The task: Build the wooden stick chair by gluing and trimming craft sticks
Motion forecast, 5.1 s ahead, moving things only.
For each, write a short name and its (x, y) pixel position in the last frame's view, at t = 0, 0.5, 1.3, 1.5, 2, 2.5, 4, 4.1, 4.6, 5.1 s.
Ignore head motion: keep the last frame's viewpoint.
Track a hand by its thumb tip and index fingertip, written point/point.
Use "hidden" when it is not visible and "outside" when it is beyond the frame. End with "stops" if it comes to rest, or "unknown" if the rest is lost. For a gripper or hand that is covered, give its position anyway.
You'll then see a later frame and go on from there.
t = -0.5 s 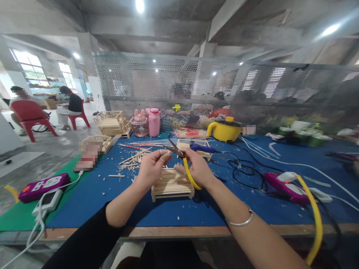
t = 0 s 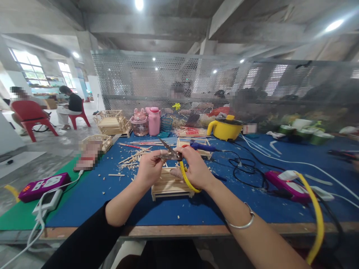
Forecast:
scissors with yellow and red handles: (179, 157) (180, 158) (186, 152) (196, 148) (191, 149) (191, 152) (189, 152) (190, 153) (183, 160) (182, 159)
short wooden craft stick pieces: (167, 155) (167, 155) (169, 155) (176, 167) (175, 166) (174, 162) (176, 165) (175, 165) (176, 163) (173, 160)
left hand: (165, 157)/(171, 156) (168, 156)/(171, 157) (170, 156)/(172, 162) (173, 170)/(176, 172) (175, 167)/(176, 172) (180, 158)/(175, 162) (181, 160)/(185, 169) (178, 160)/(185, 168) (180, 161)/(184, 167) (178, 160)/(178, 167)
right hand: (170, 171)/(173, 152) (172, 168)/(174, 156) (178, 158)/(180, 154) (186, 150)/(188, 147) (181, 155)/(183, 150) (175, 159)/(180, 149) (177, 161)/(180, 149) (176, 164)/(180, 150) (170, 173)/(173, 155) (172, 170)/(174, 154)

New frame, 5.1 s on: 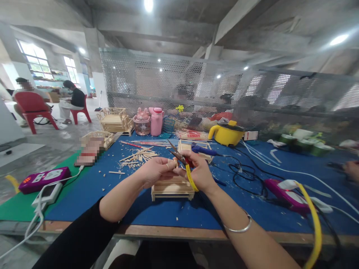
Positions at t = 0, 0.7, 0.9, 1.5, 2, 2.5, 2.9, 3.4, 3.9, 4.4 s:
scissors with yellow and red handles: (185, 161) (187, 160) (186, 161) (190, 153) (192, 154) (193, 152) (198, 151) (196, 153) (190, 157) (195, 156)
short wooden craft stick pieces: (175, 161) (174, 160) (174, 160) (173, 159) (177, 163) (177, 166) (181, 165) (180, 168) (177, 164) (177, 161)
left hand: (180, 162)/(179, 169) (182, 161)/(182, 166) (183, 163)/(183, 170) (179, 160)/(176, 159) (181, 167)/(179, 171) (183, 173)/(183, 173) (181, 169)/(182, 169) (186, 179)/(182, 152) (185, 170)/(186, 165) (183, 166)/(182, 168)
right hand: (173, 171)/(176, 156) (175, 169)/(177, 153) (175, 169)/(178, 153) (178, 162)/(182, 151) (178, 161)/(182, 151) (179, 161)/(184, 151) (183, 158)/(187, 148) (181, 164)/(185, 152) (176, 167)/(180, 155) (180, 162)/(184, 152)

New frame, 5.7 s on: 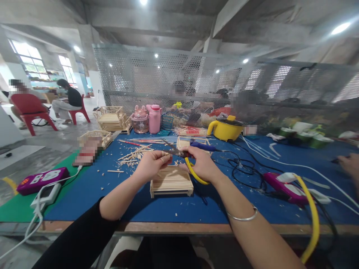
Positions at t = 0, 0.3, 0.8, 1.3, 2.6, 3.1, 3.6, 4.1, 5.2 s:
short wooden craft stick pieces: (169, 155) (169, 158) (169, 156) (169, 155) (162, 150) (171, 154) (177, 156) stops
left hand: (174, 156)/(174, 157) (169, 162)/(171, 163) (166, 161)/(174, 159) (165, 159)/(173, 161) (165, 150)/(166, 155) (176, 155)/(173, 159) (183, 158)/(182, 157) (181, 157)/(180, 160) (183, 158)/(181, 162)
right hand: (181, 165)/(179, 152) (180, 166)/(175, 153) (178, 165)/(176, 152) (176, 168)/(177, 154) (175, 159)/(178, 151) (173, 163)/(177, 149) (179, 160)/(180, 148) (175, 165)/(178, 150) (174, 165)/(178, 150)

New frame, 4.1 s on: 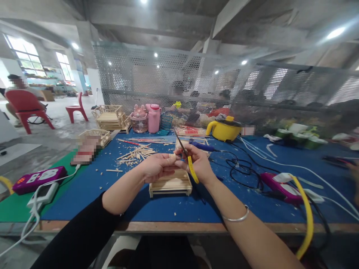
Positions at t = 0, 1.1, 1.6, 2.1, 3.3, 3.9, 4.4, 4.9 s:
scissors with yellow and red handles: (186, 153) (184, 156) (181, 158) (190, 150) (193, 148) (195, 146) (193, 149) (189, 152)
short wooden craft stick pieces: (173, 157) (174, 156) (173, 158) (173, 153) (176, 157) (178, 158) (178, 162) (175, 160)
left hand: (180, 157)/(180, 160) (182, 158)/(180, 162) (181, 160)/(180, 160) (179, 152)/(179, 158) (180, 160)/(183, 163) (181, 163)/(178, 168) (180, 168)/(175, 174) (185, 169)/(183, 151)
right hand: (174, 165)/(178, 150) (173, 165)/(177, 150) (171, 166)/(176, 150) (177, 158)/(183, 145) (178, 157)/(184, 145) (180, 155)/(187, 144) (180, 160)/(184, 148) (175, 165)/(179, 152)

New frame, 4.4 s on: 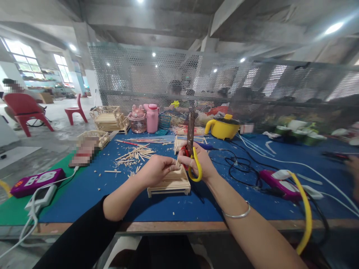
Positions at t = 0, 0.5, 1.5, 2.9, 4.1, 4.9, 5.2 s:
scissors with yellow and red handles: (191, 148) (186, 151) (187, 154) (182, 150) (176, 153) stops
short wooden craft stick pieces: (176, 161) (173, 160) (169, 154) (165, 150) stops
left hand: (178, 167)/(174, 173) (182, 169)/(181, 150) (175, 154)/(176, 153) (170, 152)/(171, 150) (162, 150)/(166, 152) (163, 151)/(168, 150) (167, 148)/(169, 147)
right hand: (177, 159)/(181, 147) (173, 165)/(177, 152) (173, 160)/(179, 148) (178, 160)/(176, 147) (178, 163)/(173, 150) stops

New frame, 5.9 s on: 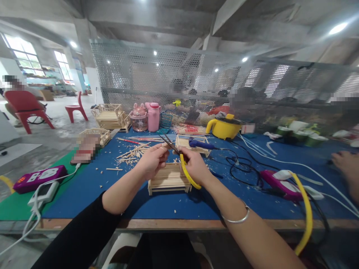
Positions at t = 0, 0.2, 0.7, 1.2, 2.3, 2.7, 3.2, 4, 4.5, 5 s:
scissors with yellow and red handles: (178, 152) (178, 153) (180, 153) (180, 155) (185, 152) (180, 156) (178, 157) (182, 156) (191, 147) (182, 148)
short wooden craft stick pieces: (166, 147) (166, 148) (170, 151) (171, 150) (173, 155) (171, 158) (170, 158) (171, 153) (161, 144) (164, 145)
left hand: (173, 146)/(170, 149) (172, 147)/(166, 150) (175, 148)/(170, 153) (175, 149)/(172, 154) (179, 154)/(179, 157) (178, 160)/(178, 155) (181, 158)/(177, 158) (178, 153)/(178, 153) (169, 146)/(165, 140) (169, 145)/(165, 143)
right hand: (182, 162)/(172, 154) (180, 163)/(172, 153) (180, 167)/(171, 150) (179, 166)/(169, 152) (176, 160)/(177, 145) (174, 162)/(173, 148) (170, 165)/(171, 149) (172, 165)/(176, 141) (177, 154)/(184, 137) (179, 159)/(178, 149)

